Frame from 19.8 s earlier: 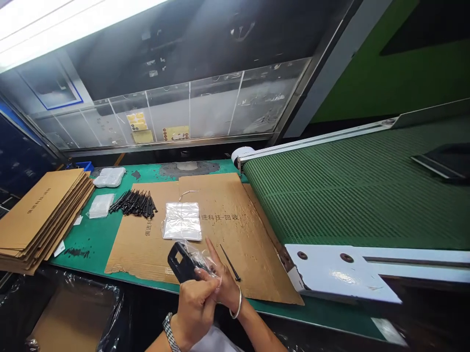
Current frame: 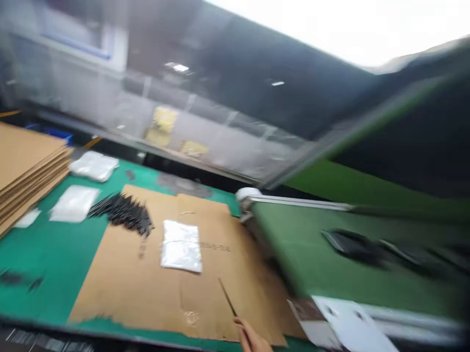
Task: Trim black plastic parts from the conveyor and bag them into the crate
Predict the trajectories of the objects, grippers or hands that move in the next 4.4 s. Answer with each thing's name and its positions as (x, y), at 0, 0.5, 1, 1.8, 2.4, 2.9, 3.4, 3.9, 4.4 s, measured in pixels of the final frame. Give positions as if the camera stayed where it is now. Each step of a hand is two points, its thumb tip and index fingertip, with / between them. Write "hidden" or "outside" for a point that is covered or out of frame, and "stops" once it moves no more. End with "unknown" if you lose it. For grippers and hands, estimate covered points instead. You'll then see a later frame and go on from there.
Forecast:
thin black trimming tool: hidden (252, 308) (252, 308) (241, 300) (270, 334) outside (278, 349) outside outside
black plastic part: (354, 246) (393, 248) (322, 306) (206, 331) (212, 313) (214, 331) outside outside outside

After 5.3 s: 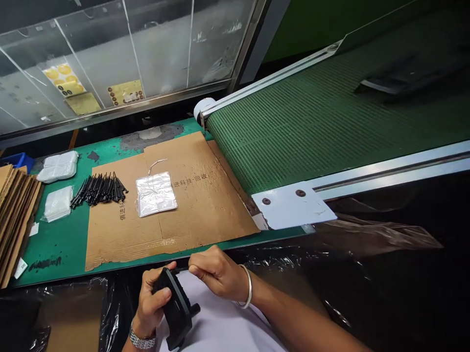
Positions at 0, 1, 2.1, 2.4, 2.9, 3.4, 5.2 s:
thin black trimming tool: (185, 269) (199, 267) (204, 246) (202, 248) (202, 254) (199, 259) (147, 256)
black plastic part: (176, 307) (179, 292) (182, 259) (180, 263) (180, 266) (179, 271) (134, 263)
left hand: (168, 292)/(168, 267) (175, 277)/(175, 256) (170, 264)/(174, 257) (168, 275)/(176, 261) (174, 274)/(180, 258) (173, 278)/(172, 257) (132, 254)/(134, 248)
right hand: (190, 267)/(199, 279) (210, 267)/(209, 282) (202, 255)/(204, 265) (201, 258)/(201, 266) (198, 270)/(191, 270) (197, 279)/(189, 275) (155, 258)/(154, 268)

